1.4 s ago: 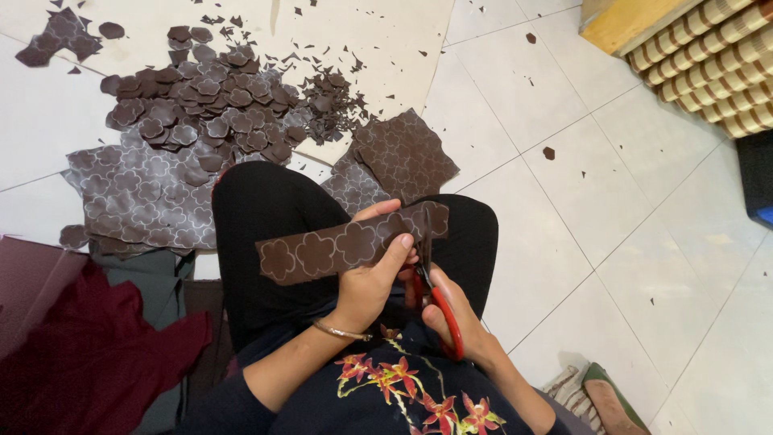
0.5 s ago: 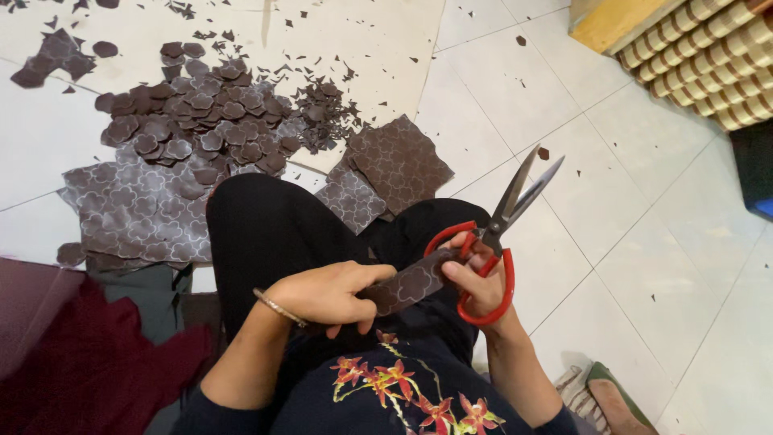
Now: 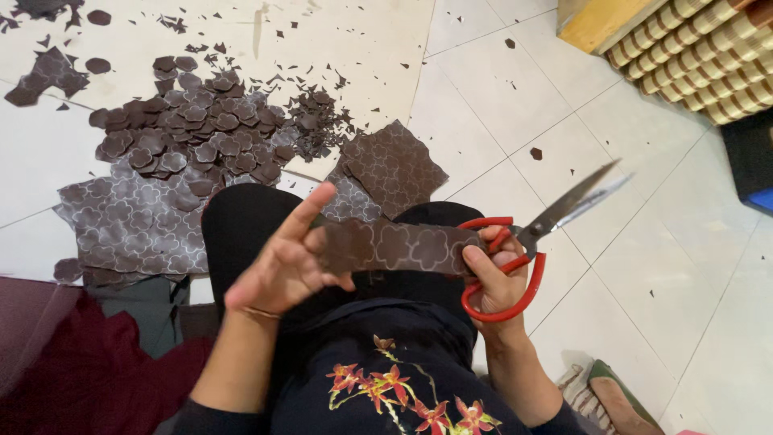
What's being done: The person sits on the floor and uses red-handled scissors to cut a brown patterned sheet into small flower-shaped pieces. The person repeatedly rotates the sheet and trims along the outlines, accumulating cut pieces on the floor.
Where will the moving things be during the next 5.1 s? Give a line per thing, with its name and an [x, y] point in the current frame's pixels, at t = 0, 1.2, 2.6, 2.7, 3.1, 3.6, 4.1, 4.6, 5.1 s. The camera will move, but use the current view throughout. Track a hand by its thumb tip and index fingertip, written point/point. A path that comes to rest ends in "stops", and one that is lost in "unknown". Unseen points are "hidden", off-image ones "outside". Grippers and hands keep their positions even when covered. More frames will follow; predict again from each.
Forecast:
red-handled scissors: [522, 239] [509, 247] [426, 278] stops
brown flower-patterned strip: [399, 248] [360, 255] [345, 256] stops
left hand: [280, 260]/[339, 194] [409, 268]/[423, 233] [404, 242]/[384, 188] [404, 241]/[382, 186] [403, 242]/[371, 181] stops
right hand: [470, 251]/[478, 239] [457, 268]/[467, 243] [434, 321]/[400, 271] [438, 323]/[400, 274] [449, 321]/[403, 281] [451, 318]/[415, 295] [453, 316]/[418, 299] [452, 314]/[419, 301] [455, 313]/[426, 306]

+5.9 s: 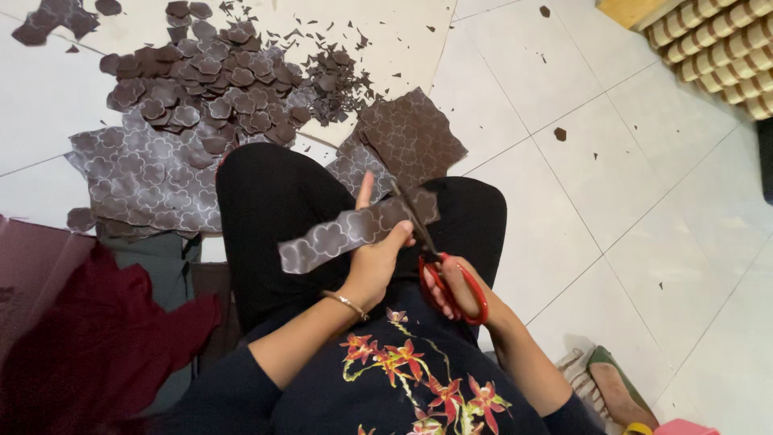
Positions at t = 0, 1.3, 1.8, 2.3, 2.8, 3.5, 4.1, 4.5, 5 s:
red-handled scissors: [430, 250] [508, 231] [448, 265] [443, 265] [444, 264] [445, 265] [447, 268] [448, 267] [438, 266]
brown flower-patterned strip: [358, 230] [387, 217] [389, 220] [391, 228] [394, 230] [396, 233] [394, 235] [391, 235] [370, 235]
left hand: [407, 224]/[366, 177] [424, 219]/[435, 185] [417, 207]/[407, 168] [424, 216]/[413, 174] [424, 220]/[414, 178] [422, 223]/[413, 180] [421, 224]/[412, 181] [421, 222]/[410, 176] [401, 227]/[370, 188]
right hand: [451, 254]/[435, 286] [500, 254]/[476, 232] [458, 300]/[421, 264] [453, 300]/[410, 256] [464, 302]/[415, 268] [468, 303]/[426, 285] [468, 302]/[434, 291] [475, 296]/[440, 294] [454, 265]/[442, 299]

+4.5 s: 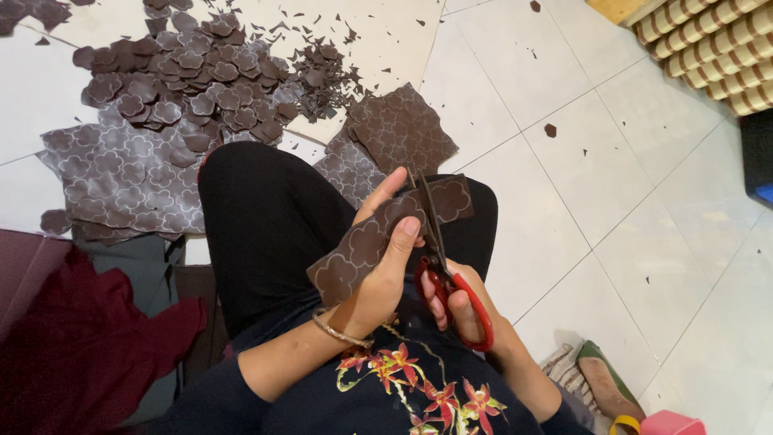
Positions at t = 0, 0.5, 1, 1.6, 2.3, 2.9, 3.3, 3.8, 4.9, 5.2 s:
red-handled scissors: [440, 267] [430, 265] [422, 264] [497, 227] [438, 264] [437, 265] [438, 268] [440, 272] [425, 271] [428, 268]
brown flower-patterned strip: [382, 236] [361, 235] [348, 238] [409, 234] [401, 209] [408, 217] [408, 218] [408, 221] [380, 230] [374, 232]
left hand: [412, 223]/[401, 175] [391, 227]/[360, 186] [378, 236]/[355, 216] [438, 244]/[448, 205] [412, 220]/[408, 170] [420, 230]/[406, 169] [422, 232]/[408, 174] [421, 233]/[407, 175] [393, 237]/[368, 202] [390, 240]/[367, 210]
right hand: [467, 298]/[431, 294] [445, 265]/[433, 298] [432, 245]/[432, 290] [470, 249]/[465, 253] [448, 304]/[410, 251] [451, 312]/[406, 266] [459, 313]/[417, 282] [464, 310]/[423, 290] [444, 256]/[431, 299] [441, 250]/[434, 297]

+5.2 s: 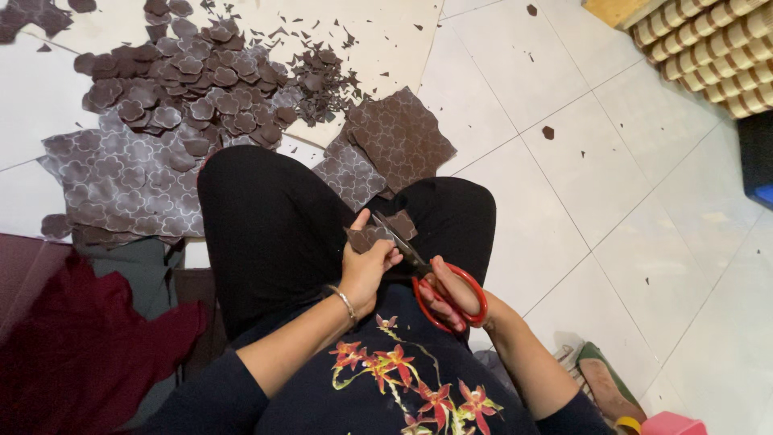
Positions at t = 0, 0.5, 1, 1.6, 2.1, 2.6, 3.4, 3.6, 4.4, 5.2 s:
red-handled scissors: [426, 271] [430, 265] [486, 230] [444, 259] [441, 268] [444, 269] [444, 270] [443, 270] [442, 268] [432, 270]
brown flower-patterned strip: [373, 234] [373, 236] [431, 236] [417, 201] [434, 215] [437, 217] [434, 217] [434, 217] [427, 218] [400, 221]
left hand: [389, 242]/[366, 213] [394, 242]/[374, 213] [435, 251]/[443, 224] [411, 215]/[410, 175] [424, 234]/[403, 167] [425, 236]/[400, 168] [424, 237]/[400, 168] [424, 236]/[400, 170] [420, 235]/[401, 173] [404, 232]/[391, 194]
right hand: [439, 252]/[433, 299] [449, 253]/[437, 296] [459, 245]/[460, 241] [454, 300]/[416, 255] [455, 317]/[412, 260] [468, 318]/[409, 266] [469, 313]/[428, 293] [469, 313]/[427, 293] [470, 306]/[434, 302] [454, 270]/[430, 303]

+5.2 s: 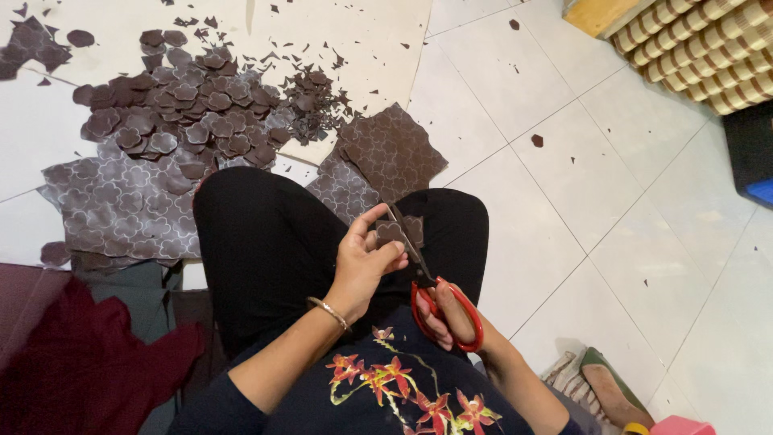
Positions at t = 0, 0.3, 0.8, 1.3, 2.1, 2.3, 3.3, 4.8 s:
red-handled scissors: [429, 280] [425, 277] [424, 278] [449, 262] [447, 256] stops
brown flower-patterned strip: [395, 233] [391, 235] [386, 239] [377, 255] [388, 245] [387, 245] [377, 259] [377, 259]
left hand: [399, 245]/[386, 207] [397, 246]/[384, 209] [397, 249]/[384, 214] [371, 259]/[381, 243] [391, 255]/[383, 240] [398, 260]/[379, 242] [360, 231]/[362, 224] outside/[35, 379]
right hand: [450, 280]/[428, 314] [456, 275]/[424, 311] [448, 269]/[429, 313] [471, 247]/[435, 278] [458, 240]/[432, 269] [460, 240]/[432, 270] [459, 243]/[435, 271] [453, 269]/[465, 247]

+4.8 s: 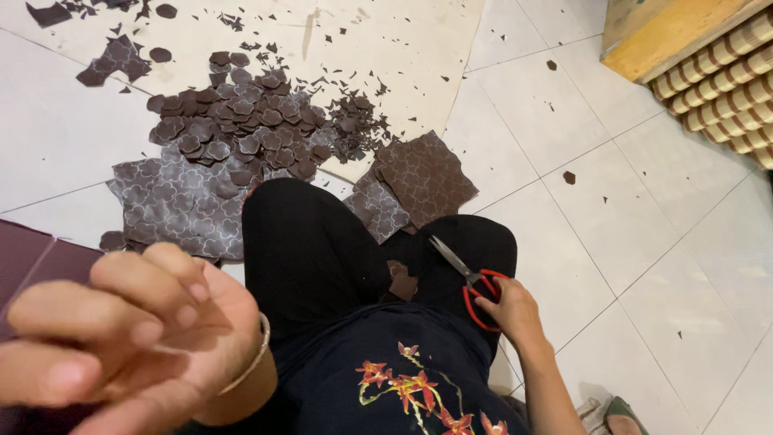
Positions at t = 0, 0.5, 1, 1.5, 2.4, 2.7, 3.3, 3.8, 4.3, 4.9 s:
red-handled scissors: [471, 278] [477, 282] [477, 282] [470, 279] [465, 277] [492, 280] [508, 284] [507, 286] [512, 293] [470, 307]
small brown patterned piece: hidden hidden hidden hidden hidden hidden [405, 279] [443, 286] [454, 285] [428, 270]
left hand: outside/[111, 347] [150, 339]/[258, 299] unknown
right hand: [475, 298]/[489, 277] outside/[264, 376] [359, 361]/[335, 309] [479, 306]/[489, 290] [465, 298]/[482, 285] [480, 292]/[487, 283] [494, 301]/[480, 283] [479, 306]/[480, 286] [466, 307]/[480, 290] [467, 339]/[445, 287]

